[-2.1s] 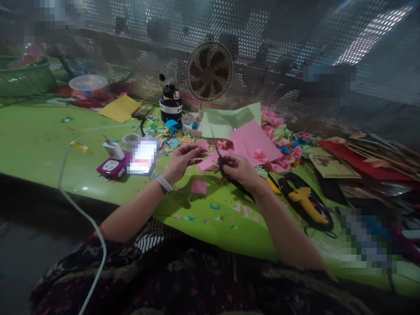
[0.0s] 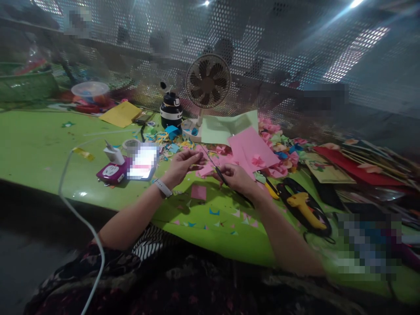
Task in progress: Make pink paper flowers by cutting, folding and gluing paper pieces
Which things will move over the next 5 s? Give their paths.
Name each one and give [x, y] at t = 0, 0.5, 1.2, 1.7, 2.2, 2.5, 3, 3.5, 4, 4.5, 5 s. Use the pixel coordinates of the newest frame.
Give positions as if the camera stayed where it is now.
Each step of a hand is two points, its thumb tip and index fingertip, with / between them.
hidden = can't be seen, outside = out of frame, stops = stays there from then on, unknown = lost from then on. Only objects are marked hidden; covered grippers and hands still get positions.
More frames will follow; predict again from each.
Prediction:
black-handled scissors: [216, 167] [216, 167] [217, 168] [220, 167] [225, 161] [220, 182] [210, 185] stops
small folded pink paper piece: [203, 157] [204, 157] [202, 156] [200, 152] [199, 151] [197, 151] [195, 150] [199, 152] [209, 165] [210, 163] [221, 157]
left hand: [205, 155]/[201, 156] [205, 155]/[201, 156] [205, 154]/[201, 155] [201, 151]/[197, 152] [189, 147]/[194, 149] [189, 148]/[193, 149] [190, 149]/[192, 148] [192, 155]/[195, 146] [208, 168]/[210, 162] [209, 167]/[208, 167] [204, 176]/[205, 171]
right hand: [208, 177]/[218, 177] [208, 175]/[218, 177] [208, 175]/[221, 177] [211, 173]/[222, 175] [219, 170]/[228, 172] [223, 188]/[227, 189] [212, 189]/[216, 189] [211, 196]/[216, 190] [211, 172]/[212, 169] [213, 166]/[214, 167] [219, 160]/[222, 164]

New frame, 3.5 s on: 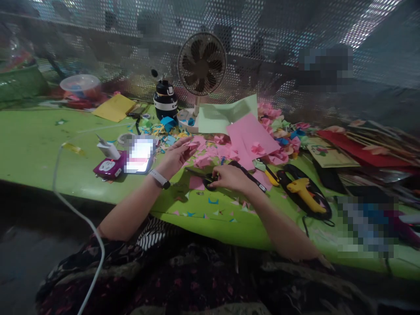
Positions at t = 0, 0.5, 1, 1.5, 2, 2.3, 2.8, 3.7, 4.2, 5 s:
black-handled scissors: [205, 178] [205, 177] [205, 177] [205, 177] [205, 178] [211, 172] [222, 195] stops
small folded pink paper piece: [196, 143] [206, 156] [207, 153] [218, 146] [213, 154] [210, 153] [211, 153] [212, 152] hidden hidden
small pink paper square: [196, 183] [196, 183] [196, 183] [196, 183] [196, 183] [196, 183] [194, 177] [190, 168] stops
left hand: [189, 146]/[192, 137] [205, 158]/[206, 152] [206, 157]/[204, 157] [202, 166]/[202, 161] [195, 177]/[197, 174] [201, 173]/[204, 164] [215, 183]/[214, 181] [186, 153]/[182, 146] [180, 155]/[182, 148] [191, 159]/[190, 154]
right hand: [210, 186]/[214, 180] [208, 162]/[209, 160] [209, 156]/[211, 157] [216, 149]/[219, 153] [212, 160]/[213, 162] [213, 156]/[216, 160] [214, 156]/[216, 159] [208, 177]/[207, 182] [219, 158]/[217, 160] [221, 150]/[224, 148]

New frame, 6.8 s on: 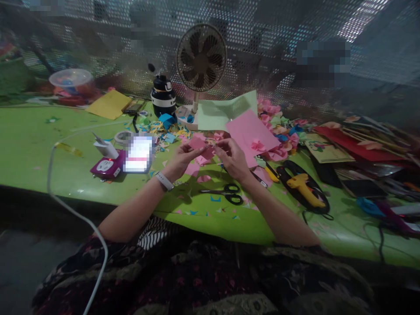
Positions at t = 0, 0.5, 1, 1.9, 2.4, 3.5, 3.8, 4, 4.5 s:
pink paper piece: [207, 151] [208, 149] [208, 150] [210, 150] [211, 148] [208, 142] [208, 140] [206, 147] [209, 154]
left hand: [206, 148]/[203, 146] [205, 146]/[202, 144] [205, 147]/[201, 145] [205, 147]/[199, 143] [206, 149]/[201, 151] [206, 150]/[203, 149] [193, 136]/[192, 136] [202, 142]/[197, 144] [207, 151]/[204, 152]
right hand: [213, 147]/[215, 146] [208, 152]/[210, 158] [210, 149]/[212, 158] [204, 153]/[206, 159] [207, 153]/[209, 156] [209, 150]/[209, 157] [211, 148]/[210, 154] [204, 153]/[206, 160] [210, 156]/[206, 151]

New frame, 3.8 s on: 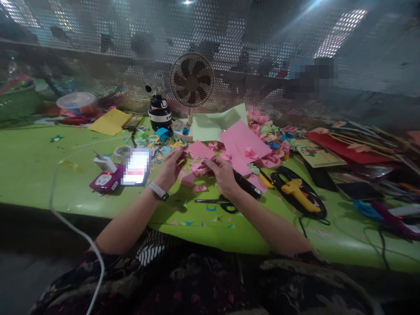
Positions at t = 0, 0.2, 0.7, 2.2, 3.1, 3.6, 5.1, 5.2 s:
pink paper piece: [200, 151] [199, 158] [201, 164] [202, 163] [205, 164] [202, 165] [192, 161] [196, 162]
left hand: [186, 148]/[185, 148] [194, 153]/[190, 155] [200, 161]/[197, 163] [205, 163]/[207, 164] [203, 164]/[204, 167] [206, 169]/[202, 173] [197, 159]/[193, 159] [198, 159]/[194, 159]
right hand: [202, 158]/[203, 164] [197, 164]/[199, 170] [203, 166]/[199, 161] [202, 161]/[207, 164] [204, 159]/[211, 168] [202, 161]/[209, 171] [236, 206]/[229, 198] [236, 207]/[231, 201]

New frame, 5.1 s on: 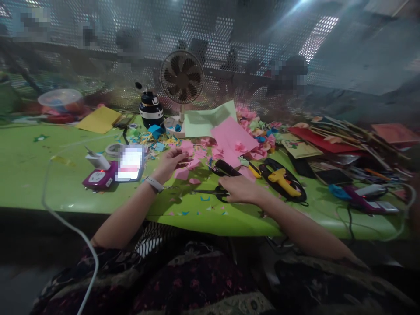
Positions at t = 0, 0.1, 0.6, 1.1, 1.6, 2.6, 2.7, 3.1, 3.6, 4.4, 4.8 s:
black-handled scissors: [215, 192] [216, 192] [219, 167] [201, 145] [202, 143] [202, 158] [201, 158] stops
pink paper piece: [186, 155] [189, 155] [192, 155] [197, 158] [198, 160] [193, 153] [193, 153] [192, 153] [191, 152] stops
left hand: [191, 153]/[187, 153] [191, 152]/[188, 153] [194, 154]/[187, 153] [201, 161]/[196, 154] [201, 163]/[197, 162] [193, 151]/[190, 155] [193, 151]/[190, 156] [193, 151]/[191, 155] [193, 151]/[189, 154] [190, 147]/[188, 152] [189, 147]/[188, 151]
right hand: [228, 195]/[222, 189] [229, 196]/[224, 191] [224, 177]/[222, 169] [200, 155]/[206, 146] [200, 156]/[206, 147] [199, 172]/[202, 168] [199, 172]/[202, 169] [198, 172]/[201, 169] [198, 172]/[203, 170] stops

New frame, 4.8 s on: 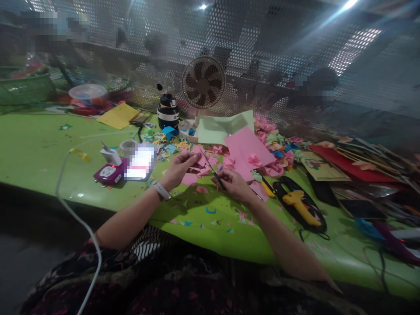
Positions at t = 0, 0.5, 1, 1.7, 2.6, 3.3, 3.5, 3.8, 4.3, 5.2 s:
black-handled scissors: [213, 171] [213, 171] [220, 169] [196, 169] [187, 166] [187, 166] [187, 166] [187, 166] hidden hidden
pink paper piece: [201, 158] [201, 158] [198, 156] [190, 148] [193, 152] [212, 170] stops
left hand: [201, 155]/[199, 158] [202, 156]/[199, 159] [200, 153]/[197, 156] [189, 144]/[184, 143] [199, 153]/[192, 150] [211, 169]/[210, 164] [211, 167]/[209, 164] [210, 165]/[207, 158] [211, 170]/[206, 171] [210, 171]/[208, 174]
right hand: [208, 181]/[215, 182] [208, 180]/[215, 182] [212, 176]/[218, 176] [202, 170]/[205, 169] [201, 192]/[201, 189] [211, 168]/[211, 169] [212, 166]/[211, 166] [213, 163]/[216, 175] [210, 169]/[215, 176] [211, 169]/[214, 173]

